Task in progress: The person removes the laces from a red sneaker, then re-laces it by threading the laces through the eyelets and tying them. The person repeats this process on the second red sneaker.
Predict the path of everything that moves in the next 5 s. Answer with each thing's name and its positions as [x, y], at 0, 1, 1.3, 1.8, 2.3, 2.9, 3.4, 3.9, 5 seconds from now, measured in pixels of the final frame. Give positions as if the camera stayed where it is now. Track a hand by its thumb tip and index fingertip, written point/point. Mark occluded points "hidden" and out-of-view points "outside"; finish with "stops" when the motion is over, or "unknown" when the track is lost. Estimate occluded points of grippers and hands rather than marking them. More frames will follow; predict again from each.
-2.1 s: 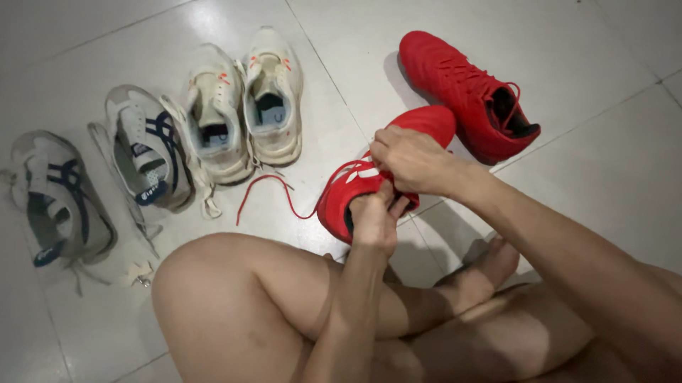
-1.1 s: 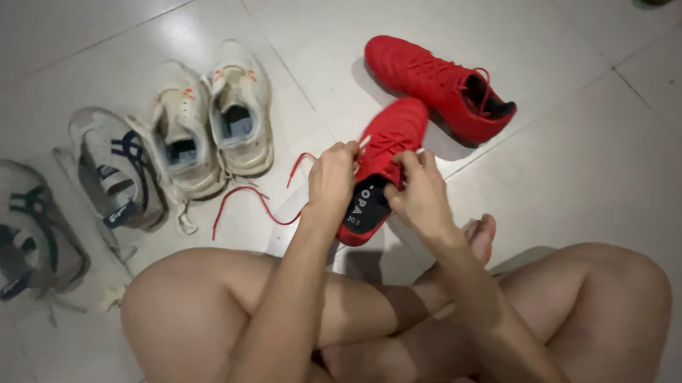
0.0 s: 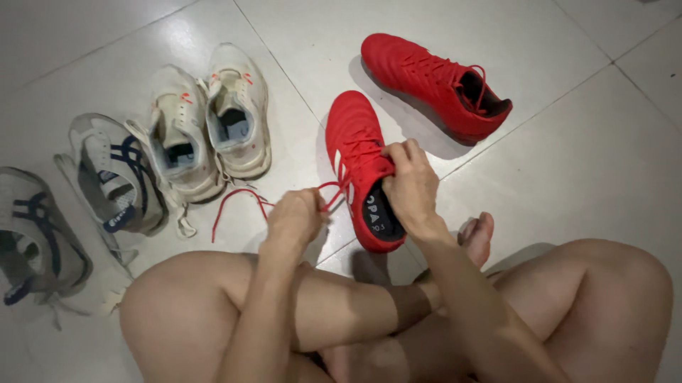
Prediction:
red sneaker with white stripes: [363, 170] [361, 170] [358, 173] [350, 160] [350, 160] [350, 160] [337, 135] [333, 161] [337, 185]
red shoelace: [325, 197] [345, 126] [409, 108] [396, 116] [387, 132] [331, 83] [358, 126] [348, 150] [327, 170]
left hand: [327, 210]/[319, 205] [332, 98]/[333, 83] [364, 162]/[368, 137] [305, 138]/[306, 137] [305, 145]/[311, 152] [269, 72]/[273, 78] [356, 155]/[344, 158] [337, 182]/[333, 175] [351, 197]/[356, 184]
right hand: [395, 174]/[388, 154] [376, 115]/[373, 108] [476, 38]/[464, 40] [573, 67]/[550, 76] [549, 105]/[550, 101] [427, 126]/[427, 129] [362, 149]/[368, 144] [358, 166]/[362, 160] [356, 140]/[358, 137]

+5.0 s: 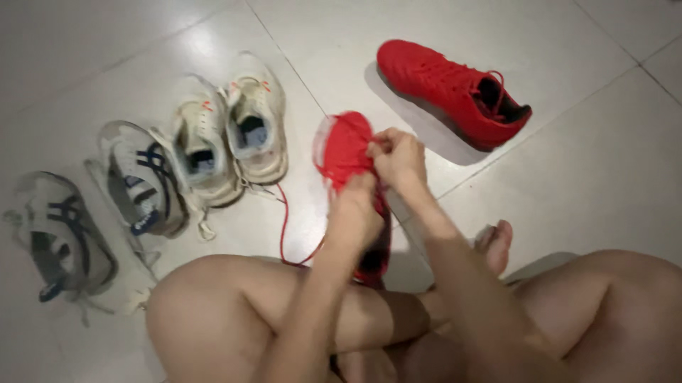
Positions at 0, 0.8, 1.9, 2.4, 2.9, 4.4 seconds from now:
red sneaker with white stripes: [356, 194] [364, 203] [375, 199] [368, 166] [369, 163] [361, 169]
red shoelace: [341, 176] [313, 165] [344, 200] [363, 159] [365, 150] [329, 150]
left hand: [365, 202]/[370, 190] [183, 112]/[198, 119] [329, 204]/[328, 201] [363, 180]/[350, 172] [354, 177]/[355, 168] [318, 156]/[299, 137]
right hand: [371, 145]/[373, 143] [369, 163]/[357, 156] [389, 197]/[396, 181] [395, 169]/[385, 156] [385, 178]/[376, 162] [370, 144]/[373, 140]

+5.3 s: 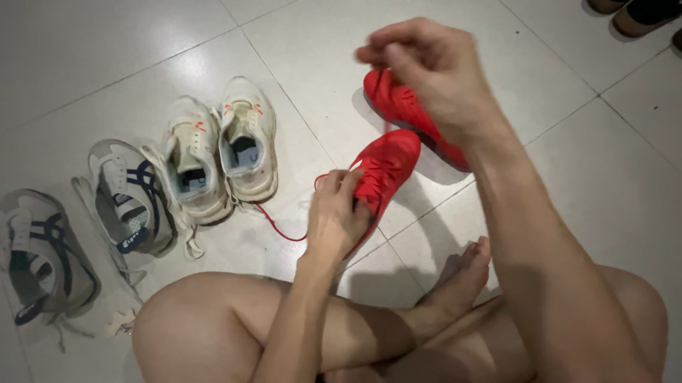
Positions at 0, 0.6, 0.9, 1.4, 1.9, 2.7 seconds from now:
red sneaker with white stripes: [373, 189] [368, 194] [366, 193] [370, 195] [368, 194] [353, 199]
red shoelace: [382, 144] [352, 175] [330, 167] [345, 170] [347, 168] [351, 166]
left hand: [360, 202]/[359, 175] [349, 167]/[352, 171] [285, 153]/[292, 153] [349, 176]/[352, 178] [353, 176]/[352, 180] [381, 200]/[386, 203]
right hand: [389, 47]/[374, 38] [369, 186]/[368, 186] [388, 193]/[385, 194] [353, 154]/[348, 146] [354, 166]/[361, 171] [356, 135]/[350, 131]

